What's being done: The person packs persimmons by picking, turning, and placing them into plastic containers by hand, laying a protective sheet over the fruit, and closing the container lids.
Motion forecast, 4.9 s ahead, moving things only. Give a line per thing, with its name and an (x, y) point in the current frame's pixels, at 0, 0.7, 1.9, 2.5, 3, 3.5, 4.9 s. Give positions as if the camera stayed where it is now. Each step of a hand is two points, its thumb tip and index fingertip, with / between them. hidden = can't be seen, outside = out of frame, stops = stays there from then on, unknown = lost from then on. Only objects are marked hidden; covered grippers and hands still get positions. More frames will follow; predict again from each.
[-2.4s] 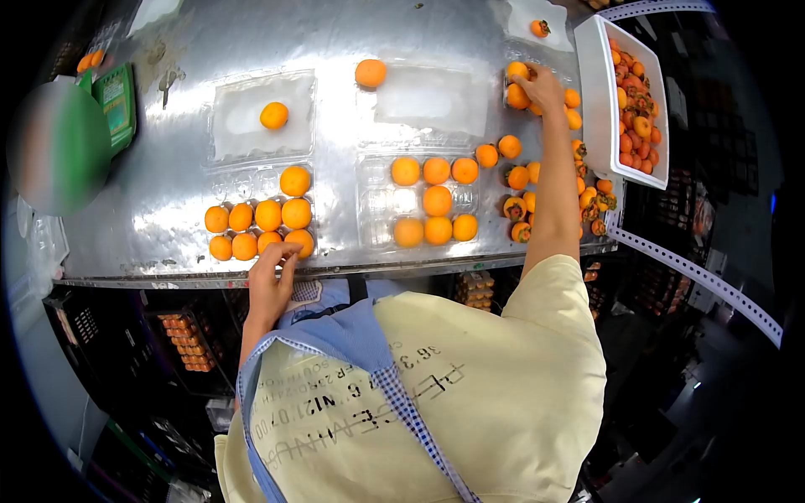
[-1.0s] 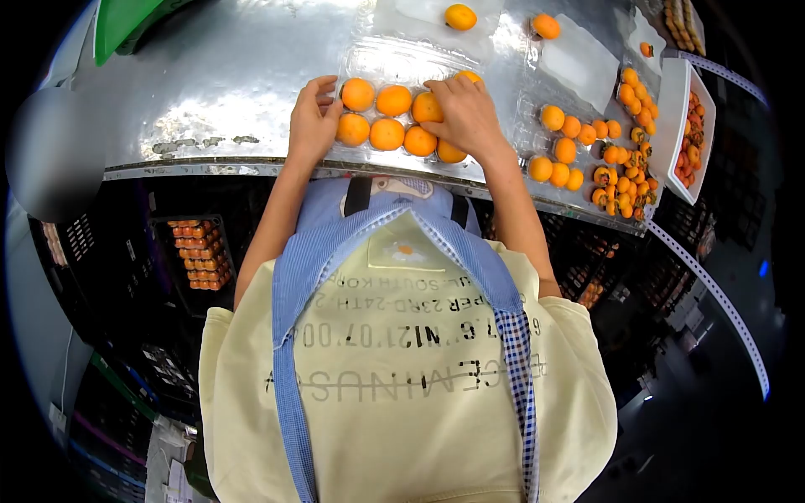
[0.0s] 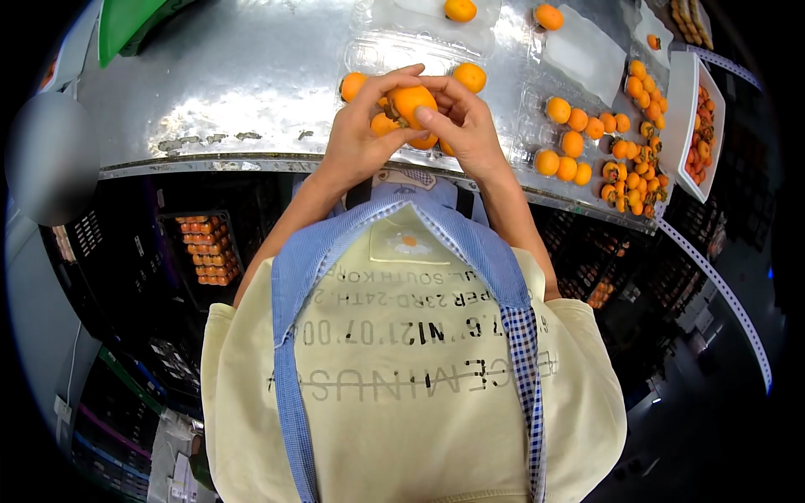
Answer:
orange persimmon: (414, 104) (403, 102) (402, 112) (403, 111) (416, 102) (405, 108) (670, 91)
left hand: (424, 133)/(414, 75) (404, 115)/(410, 75) (399, 115)/(416, 86) (402, 126)/(411, 85) (396, 124)/(400, 80) (404, 113)/(399, 79) (465, 129)/(460, 116)
right hand: (416, 111)/(410, 85) (428, 101)/(416, 77) (417, 113)/(414, 89) (425, 108)/(412, 85) (399, 124)/(424, 75) (398, 132)/(409, 87) (661, 86)/(668, 91)

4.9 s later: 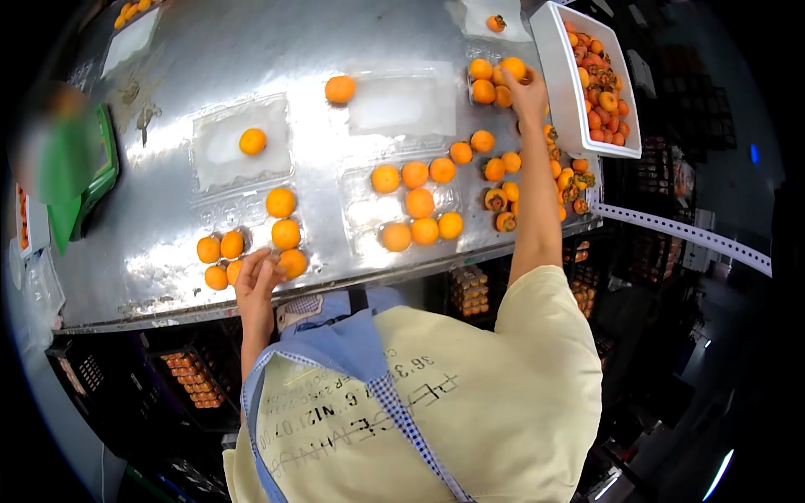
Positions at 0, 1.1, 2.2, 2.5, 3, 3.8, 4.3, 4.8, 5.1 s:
orange persimmon: (512, 69) (533, 66) (478, 83) stops
orange persimmon: (286, 234) (286, 234) (286, 234) (281, 235) (283, 233) (235, 271) (238, 268) (231, 273) (226, 277)
left hand: (267, 263)/(268, 249) (291, 247)/(291, 239) (193, 286)/(194, 276) (187, 280)/(188, 269) (200, 264)/(202, 252) (242, 297)/(220, 258) (240, 294)/(221, 257) (239, 297)/(215, 261) (236, 297)/(209, 267)
right hand: (503, 71)/(520, 68) (525, 66)/(536, 61) (273, 230)/(270, 210) (272, 247)/(281, 220) (268, 243)/(282, 215) (235, 265)/(231, 252) (246, 254)/(229, 252) (232, 253)/(225, 248) (228, 262)/(224, 255)

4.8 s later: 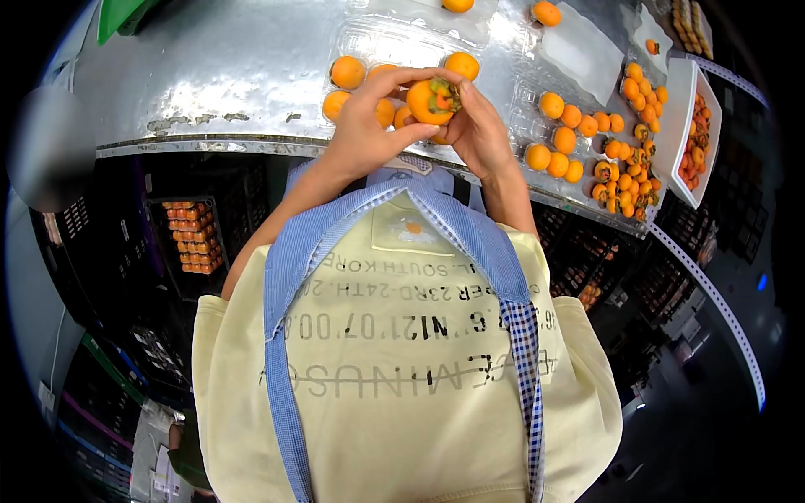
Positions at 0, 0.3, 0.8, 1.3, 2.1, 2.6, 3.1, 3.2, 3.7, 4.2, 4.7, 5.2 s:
orange persimmon: (431, 101) (425, 102) (427, 98) (430, 99) (438, 64) (427, 56) stops
orange persimmon: (444, 129) (444, 129) (444, 129) (444, 129) (444, 129) (444, 129) (444, 129) (444, 129) (444, 129) (447, 130) (459, 111) (453, 103)
left hand: (432, 132)/(427, 77) (424, 130)/(427, 78) (421, 123)/(429, 65) (410, 88)/(436, 92) (395, 82)/(378, 63) (387, 83)/(390, 72) (389, 85)/(393, 76) (388, 86)/(392, 76) (385, 87)/(387, 76) (393, 92)/(396, 82) (432, 109)/(443, 89) (430, 109)/(433, 81)
right hand: (467, 80)/(427, 72) (456, 87)/(420, 78) (416, 119)/(427, 77) (411, 123)/(434, 71) (433, 81)/(450, 52) (427, 67)/(433, 40) (426, 68)/(433, 39) (426, 69)/(432, 39) (455, 104)/(467, 80) (447, 146)/(456, 114) (447, 143)/(476, 89) (450, 132)/(463, 83)

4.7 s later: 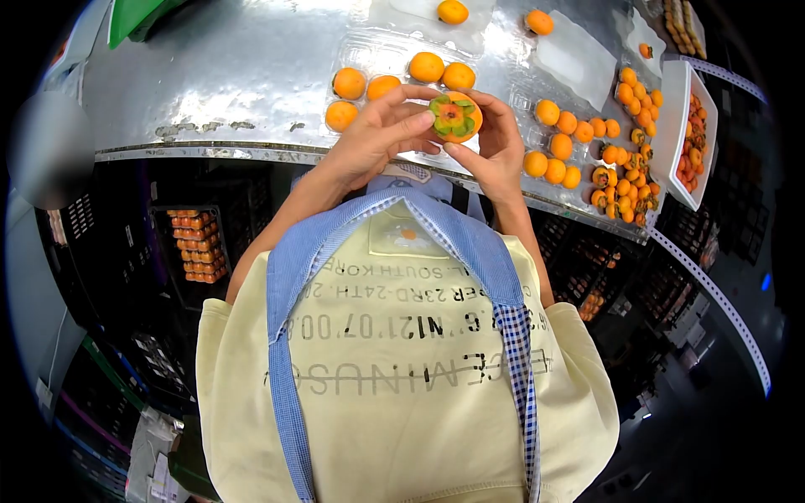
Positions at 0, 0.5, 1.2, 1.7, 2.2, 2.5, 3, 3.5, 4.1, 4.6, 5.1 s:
orange persimmon: (454, 117) (448, 110) (430, 107) (431, 116) (426, 110) (435, 127) (456, 108) stops
orange persimmon: (384, 89) (384, 89) (384, 89) (384, 89) (384, 89) (384, 89) (384, 89) (384, 89) (384, 89) (389, 88) (395, 72)
left hand: (428, 114)/(438, 96) (426, 114)/(429, 88) (413, 98)/(431, 97) (419, 108)/(432, 107) (422, 131)/(424, 86) (421, 143)/(439, 104) (391, 107)/(394, 80) (386, 105)/(389, 86) (389, 101)/(387, 75) (381, 100)/(387, 77) (394, 80)/(394, 62)
right hand: (443, 147)/(470, 95) (446, 136)/(458, 90) (424, 131)/(445, 90) (451, 103)/(448, 96) (452, 110)/(435, 102) (439, 137)/(429, 117) (451, 122)/(469, 93) (453, 126)/(457, 93) (458, 115)/(472, 92) (455, 119)/(457, 104) (455, 118)/(462, 99)

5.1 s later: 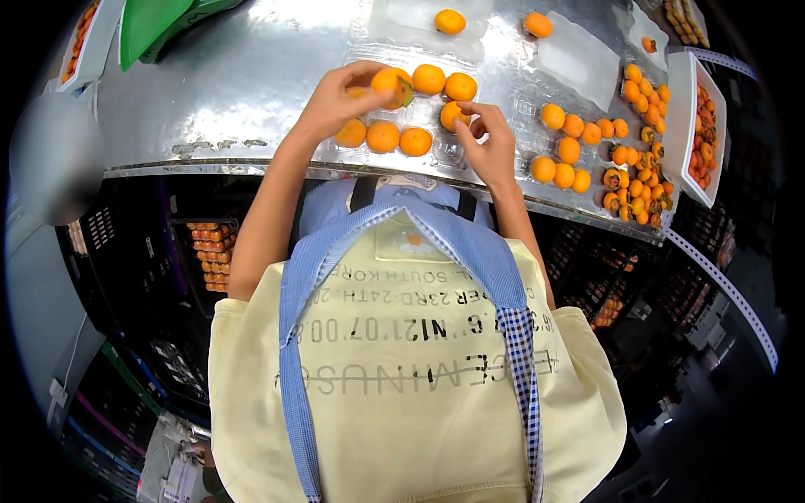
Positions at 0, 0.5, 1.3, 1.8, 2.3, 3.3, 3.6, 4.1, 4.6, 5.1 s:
orange persimmon: (391, 88) (409, 118) (423, 119) (416, 107) (389, 72) stops
orange persimmon: (357, 96) (357, 96) (357, 96) (357, 96) (357, 96) (339, 87) (333, 90) (343, 100) (356, 102) (364, 109)
left hand: (391, 96)/(392, 77) (379, 107)/(421, 101) (429, 147)/(420, 92) (411, 132)/(405, 75) (330, 108)/(322, 80) (318, 115)/(322, 85) (328, 114)/(328, 70) (341, 123)/(332, 72) (332, 104)/(355, 81) (337, 91)/(371, 97)
right hand: (456, 128)/(463, 109) (407, 148)/(418, 87) (433, 135)/(438, 95) (410, 130)/(428, 88) (394, 83)/(386, 58) (336, 103)/(346, 74) (334, 111)/(347, 72) (339, 132)/(353, 80) (349, 121)/(363, 78) (377, 89)/(370, 83)

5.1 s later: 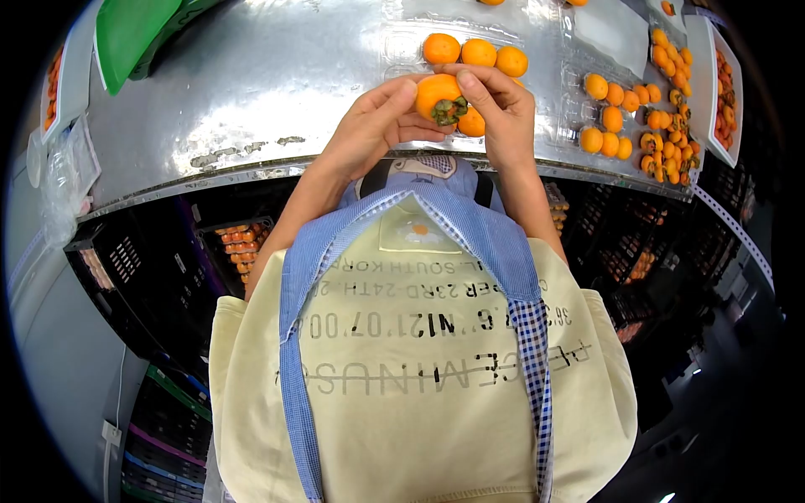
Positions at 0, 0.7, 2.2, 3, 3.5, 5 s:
orange persimmon: (440, 99) (431, 90) (476, 87) (480, 90) hidden hidden
orange persimmon: (472, 122) (472, 122) (472, 122) (469, 117) (452, 111) (475, 89)
left hand: (409, 81)/(440, 84) (396, 73)/(442, 102) (383, 83)/(397, 80) (442, 100)/(459, 105) (426, 103)/(457, 91) (405, 111)/(403, 81)
right hand: (459, 80)/(445, 70) (438, 106)/(433, 68) (484, 102)/(484, 82) (459, 147)/(484, 100) (447, 144)/(467, 88) (472, 101)/(476, 69)

